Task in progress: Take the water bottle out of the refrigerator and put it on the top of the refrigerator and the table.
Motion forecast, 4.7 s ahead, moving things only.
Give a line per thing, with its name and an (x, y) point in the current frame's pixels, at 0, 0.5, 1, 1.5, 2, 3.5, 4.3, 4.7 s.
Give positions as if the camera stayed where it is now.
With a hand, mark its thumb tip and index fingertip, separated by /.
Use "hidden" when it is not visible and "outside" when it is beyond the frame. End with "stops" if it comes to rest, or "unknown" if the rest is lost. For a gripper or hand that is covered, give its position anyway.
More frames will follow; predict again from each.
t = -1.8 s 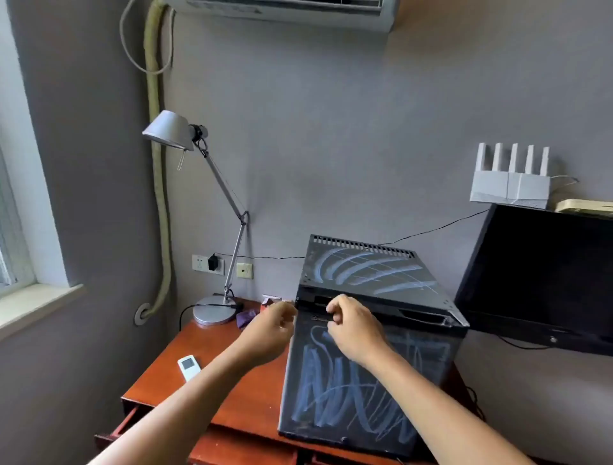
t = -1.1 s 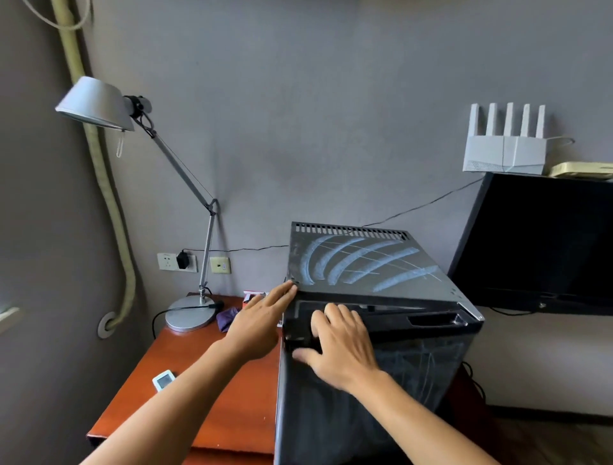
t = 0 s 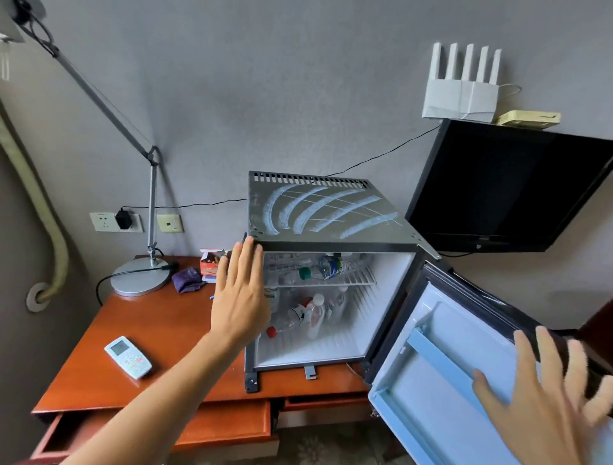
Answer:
black mini fridge door: (484, 383) (454, 343) stops
clear bottle with white cap: (285, 264) (289, 271) (293, 279) (297, 288) (289, 163) (287, 173) stops
green-capped bottle with blue-green label: (328, 268) (328, 268) (325, 272) (369, 263) (338, 168) (343, 172) stops
clear bottle with white cap: (314, 316) (314, 316) (314, 316) (314, 316) (314, 316) hidden (373, 187) (376, 185)
left hand: (254, 295)/(252, 249) (298, 294)/(290, 260) (292, 265)/(289, 248) (302, 318)/(287, 282) (303, 184)/(290, 181) (307, 332)/(294, 301) (337, 296)/(321, 263) (321, 318)/(307, 292)
right hand: (489, 370)/(525, 342) (327, 286)/(317, 250) (327, 294)/(321, 274) (368, 279)/(386, 258) (331, 145)/(351, 133) (311, 309)/(312, 297) (363, 181)/(382, 160) (365, 184)/(387, 157)

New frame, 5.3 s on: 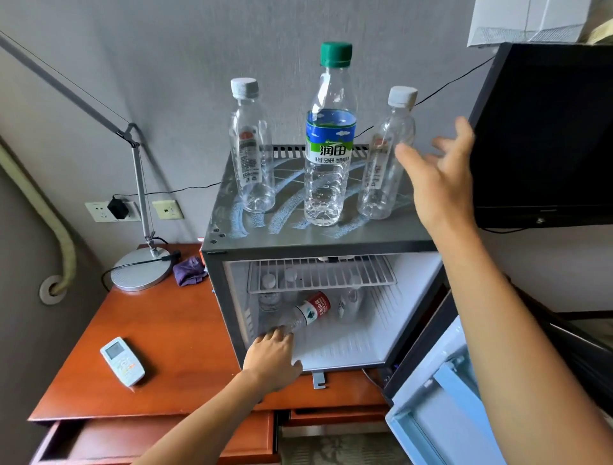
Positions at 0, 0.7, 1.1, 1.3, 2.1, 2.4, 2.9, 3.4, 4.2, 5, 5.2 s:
red-capped bottle with red-white label: (303, 315) (310, 316) (305, 328) (305, 335) (261, 304) (231, 211) (238, 162) (240, 157) (247, 151) stops
white-capped bottle with pale blue label: (351, 299) (351, 299) (351, 299) (355, 296) (367, 326) (469, 155) (427, 165) (431, 168) (434, 166) (431, 175) (431, 175)
small white-capped water bottle: (269, 293) (269, 293) (269, 293) (269, 293) (269, 293) (269, 293) (269, 293) (269, 293) (269, 293) (269, 293) (257, 300)
small white-capped water bottle: (291, 286) (291, 286) (291, 286) (291, 286) (291, 286) (291, 286) (291, 286) (291, 286) (291, 286) (291, 286) (282, 296)
left hand: (300, 360)/(291, 333) (290, 352)/(296, 340) (300, 350)/(309, 330) (308, 344)/(306, 321) (252, 248)/(239, 226) (226, 88)/(205, 84) (242, 38)/(218, 45) (247, 34)/(220, 38) (262, 62)/(198, 32) (290, 326)/(278, 291) (287, 294)/(280, 280)
right hand: (399, 144)/(456, 121) (430, 202)/(457, 182) (341, 334)/(346, 307) (335, 318)/(341, 283) (368, 329)/(375, 280) (468, 146)/(580, 26) (420, 149)/(483, 70) (417, 142)/(481, 75) (432, 122)/(495, 77) (295, 320)/(298, 288) (290, 294)/(292, 293)

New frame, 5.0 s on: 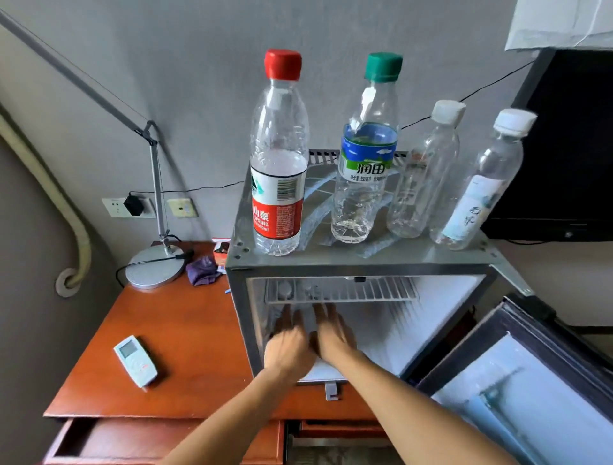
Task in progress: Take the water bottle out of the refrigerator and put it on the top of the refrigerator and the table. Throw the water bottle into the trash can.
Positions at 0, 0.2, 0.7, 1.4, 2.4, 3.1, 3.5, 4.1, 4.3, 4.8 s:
black mini fridge door: (527, 398) (527, 398) (527, 398) (527, 398) (527, 398) outside (354, 403) (359, 352) (364, 353) (342, 355)
clear bottle with white cap: (423, 173) (423, 173) (423, 173) (423, 173) (423, 173) (423, 173) (423, 173) (423, 173) (423, 173) (532, 193)
white-capped bottle with pale blue label: (481, 186) (481, 186) (481, 186) (481, 186) (481, 186) (481, 186) (481, 186) (481, 186) (481, 186) (565, 243)
small white-capped water bottle: (284, 302) (272, 308) (240, 323) (192, 346) (184, 333) stops
small white-capped water bottle: (312, 297) (302, 308) (273, 340) (222, 397) (214, 356) stops
left hand: (307, 339)/(295, 301) (303, 304)/(296, 289) (302, 349)/(301, 338) (189, 346)/(189, 340) (182, 334)/(173, 338) outside outside (350, 418)/(307, 328) (349, 400)/(308, 327) (549, 395)/(498, 313)
right hand: (312, 332)/(315, 299) (306, 305)/(308, 302) (301, 293)/(304, 293) (231, 387)/(232, 381) (218, 373)/(203, 341) outside outside/(446, 388) (501, 96)/(522, 35) (438, 102)/(462, 70) (602, 112)/outside

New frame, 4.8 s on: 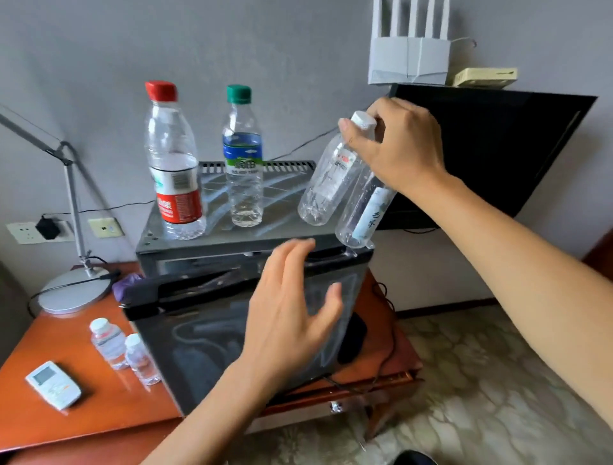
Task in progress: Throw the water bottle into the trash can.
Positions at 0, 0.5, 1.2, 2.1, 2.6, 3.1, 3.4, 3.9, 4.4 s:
green-capped bottle with blue-green label: (243, 158) (243, 158) (243, 158) (243, 158) (243, 158) (243, 158) (243, 158) (246, 163) (539, 245)
clear bottle with white cap: (335, 171) (513, 393) (438, 443) outside outside hidden hidden hidden hidden
red-capped bottle with red-white label: (173, 165) (173, 165) (173, 165) (173, 165) (173, 165) (173, 165) (173, 165) (176, 169) (416, 200)
white-capped bottle with pale blue label: (369, 203) (545, 412) outside outside outside hidden hidden hidden hidden
left hand: (338, 284)/(314, 243) (546, 397)/(524, 352) (447, 457)/(434, 432) outside (438, 427)/(428, 393) (402, 294)/(378, 252) (258, 232)/(229, 193) (201, 146)/(151, 114) (454, 220)/(427, 175)
right hand: (346, 119)/(374, 130) (543, 343)/(554, 354) (488, 463)/outside outside (514, 461)/(509, 455) (410, 275)/(405, 264) (287, 209)/(285, 171) (226, 98)/(235, 89) (573, 201)/(578, 188)

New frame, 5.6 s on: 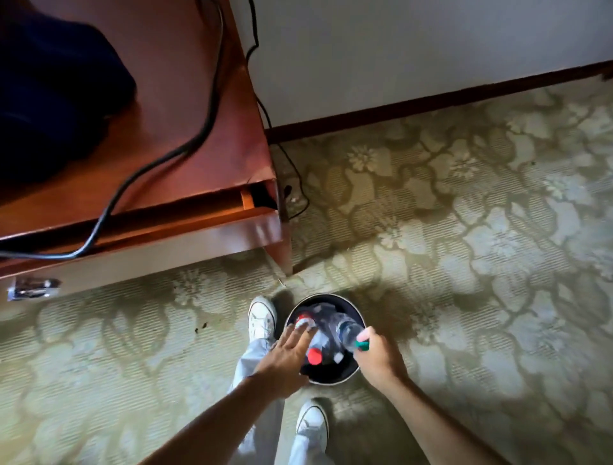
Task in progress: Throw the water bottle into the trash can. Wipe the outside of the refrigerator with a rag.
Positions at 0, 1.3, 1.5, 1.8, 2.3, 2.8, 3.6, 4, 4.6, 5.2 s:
clear bottle with white cap: hidden hidden hidden hidden hidden (371, 367) (338, 338) stops
green-capped bottle with blue-green label: (342, 331) hidden hidden hidden (338, 348) stops

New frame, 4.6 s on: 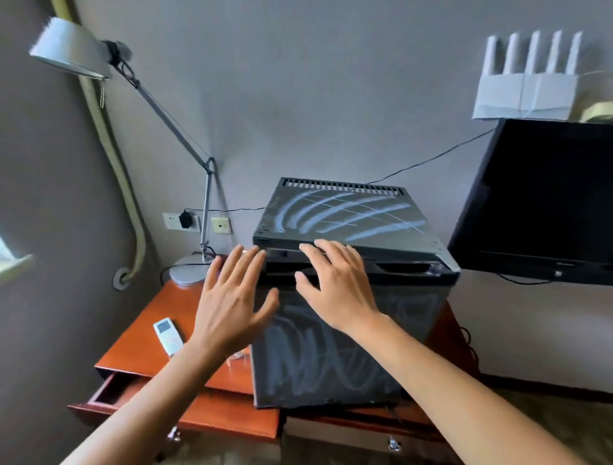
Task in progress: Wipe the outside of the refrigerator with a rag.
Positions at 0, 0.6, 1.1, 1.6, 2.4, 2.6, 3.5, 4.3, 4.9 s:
black mini fridge door: (340, 336) (329, 330) (333, 323) (322, 333) stops
dark blue rag: hidden hidden hidden hidden (424, 359) (451, 349) (489, 219) (428, 226) (406, 189)
left hand: (274, 290)/(262, 254) (264, 346)/(264, 295) (269, 287)/(260, 244) (376, 407)/(373, 352) (431, 374)/(419, 366) (460, 353)/(453, 348) (481, 250)/(488, 240) (400, 258)/(384, 259) (398, 253)/(379, 254)
right hand: (302, 274)/(307, 249) (282, 289)/(292, 267) (280, 252)/(294, 227) (409, 358)/(421, 331) (496, 404)/(481, 371) (480, 383)/(480, 344) (496, 230)/(475, 200) (417, 228)/(421, 223) (395, 189)/(403, 191)

